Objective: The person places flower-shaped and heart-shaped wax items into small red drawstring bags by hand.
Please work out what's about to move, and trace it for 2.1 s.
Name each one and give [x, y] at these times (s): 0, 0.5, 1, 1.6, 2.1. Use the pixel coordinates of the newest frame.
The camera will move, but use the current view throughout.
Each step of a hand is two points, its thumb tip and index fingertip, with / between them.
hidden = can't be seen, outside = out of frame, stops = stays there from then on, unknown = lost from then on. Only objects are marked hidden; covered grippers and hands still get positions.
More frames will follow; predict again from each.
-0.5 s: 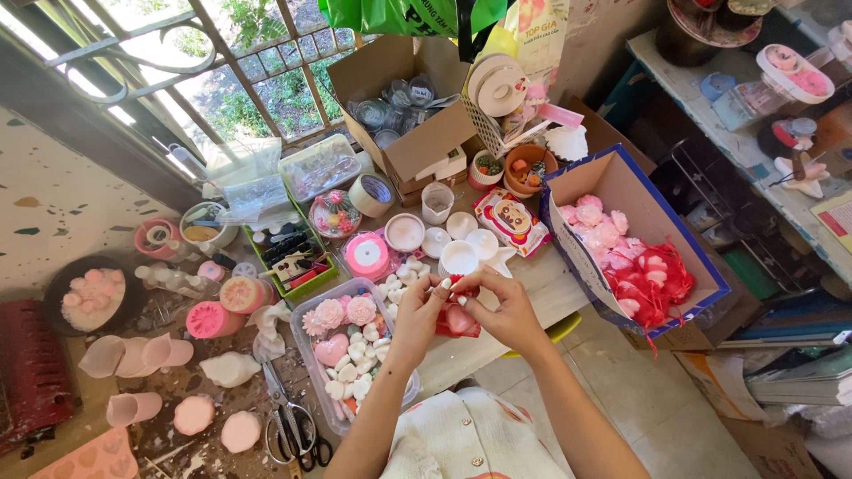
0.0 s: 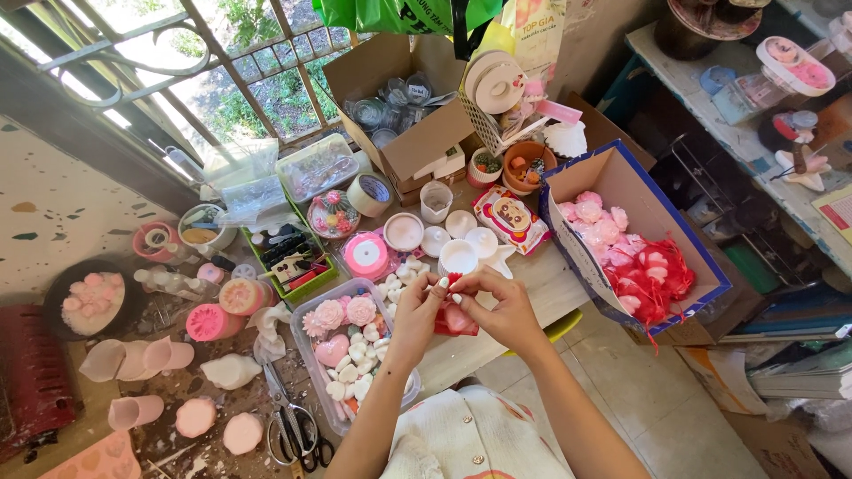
small red drawstring bag with pink wax heart: [455, 314] [454, 308] [457, 306] [444, 304] [438, 310]
left hand: [444, 282]/[448, 290] [436, 276]/[442, 283] [435, 276]/[439, 278] [406, 273]/[416, 277] [395, 281]/[405, 283]
right hand: [461, 299]/[455, 288] [464, 293]/[469, 290] [476, 291]/[479, 285] [491, 287]/[487, 284] [500, 298]/[496, 295]

